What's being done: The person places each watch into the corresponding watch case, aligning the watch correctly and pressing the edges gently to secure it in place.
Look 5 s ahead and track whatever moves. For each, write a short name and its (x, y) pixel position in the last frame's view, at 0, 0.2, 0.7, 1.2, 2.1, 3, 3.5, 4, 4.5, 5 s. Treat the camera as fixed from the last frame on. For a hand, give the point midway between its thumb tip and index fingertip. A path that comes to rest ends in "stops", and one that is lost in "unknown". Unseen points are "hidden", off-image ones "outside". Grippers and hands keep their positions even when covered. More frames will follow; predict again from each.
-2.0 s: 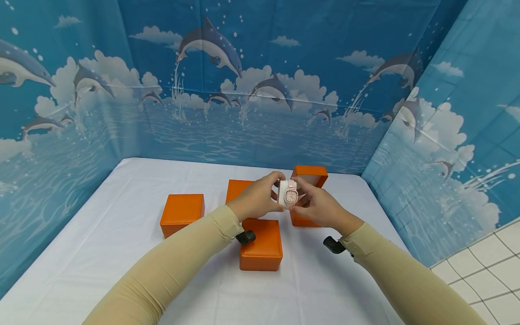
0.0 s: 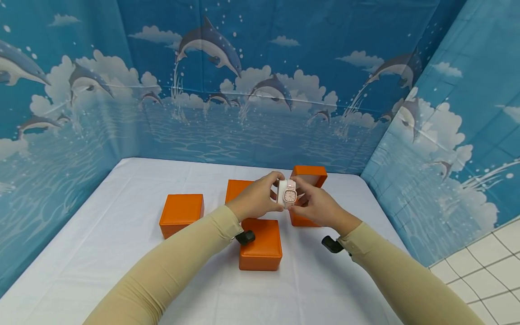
pink wristwatch: (290, 196) (290, 196) (290, 196) (290, 196) (290, 196) (292, 196) (296, 193) (304, 191) (312, 194) (313, 199)
white watch cushion: (286, 192) (286, 192) (286, 192) (287, 192) (287, 192) (290, 193) (293, 190) (301, 190) (309, 193) (310, 198)
left hand: (293, 195) (293, 195) (293, 195) (294, 194) (294, 195) (296, 195) (300, 191) (307, 188) (316, 193) (316, 199)
right hand: (295, 195) (295, 195) (295, 195) (295, 193) (293, 193) (296, 195) (303, 191) (312, 190) (320, 193) (321, 198)

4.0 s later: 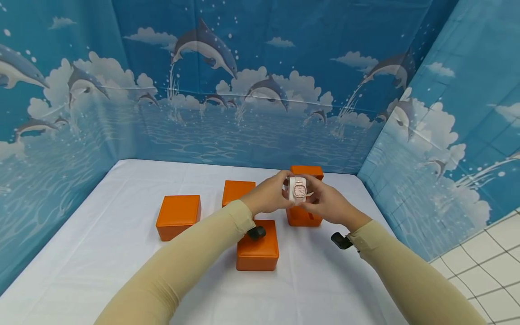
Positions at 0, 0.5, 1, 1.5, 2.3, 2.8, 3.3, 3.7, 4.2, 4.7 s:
pink wristwatch: (300, 190) (308, 194) (309, 199) (309, 200) (310, 203) (308, 206) stops
white watch cushion: (297, 190) (305, 193) (306, 198) (307, 200) (307, 204) (305, 207) stops
left hand: (303, 188) (311, 193) (312, 199) (312, 203) (312, 208) (310, 211) stops
right hand: (307, 189) (316, 193) (317, 198) (318, 199) (317, 203) (316, 207) stops

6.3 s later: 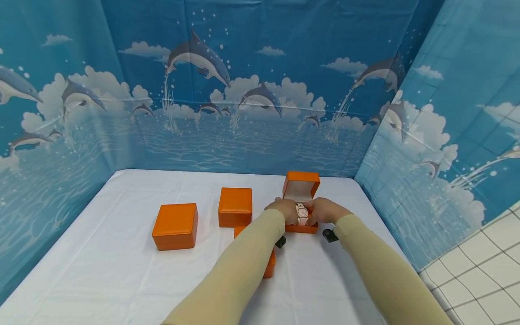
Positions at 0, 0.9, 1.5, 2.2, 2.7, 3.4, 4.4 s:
left hand: (302, 218) (303, 218) (303, 218) (304, 218) (306, 211) (300, 175) (302, 174)
right hand: (312, 215) (312, 214) (312, 215) (312, 215) (311, 215) (329, 192) (322, 175)

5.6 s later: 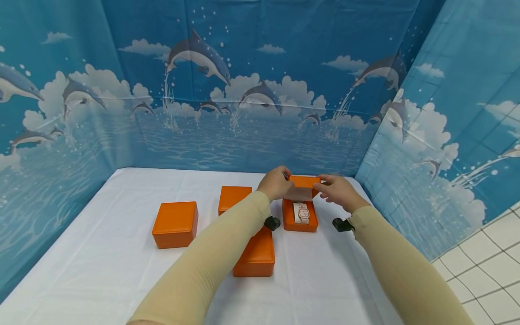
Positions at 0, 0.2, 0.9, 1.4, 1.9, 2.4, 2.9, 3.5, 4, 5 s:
left hand: (300, 179) (300, 180) (302, 186) (303, 189) (303, 189) (303, 191) (302, 193) (302, 194) (302, 196) (302, 199)
right hand: (323, 181) (323, 182) (322, 188) (322, 190) (322, 191) (322, 194) (322, 196) (321, 197) (321, 199) (321, 202)

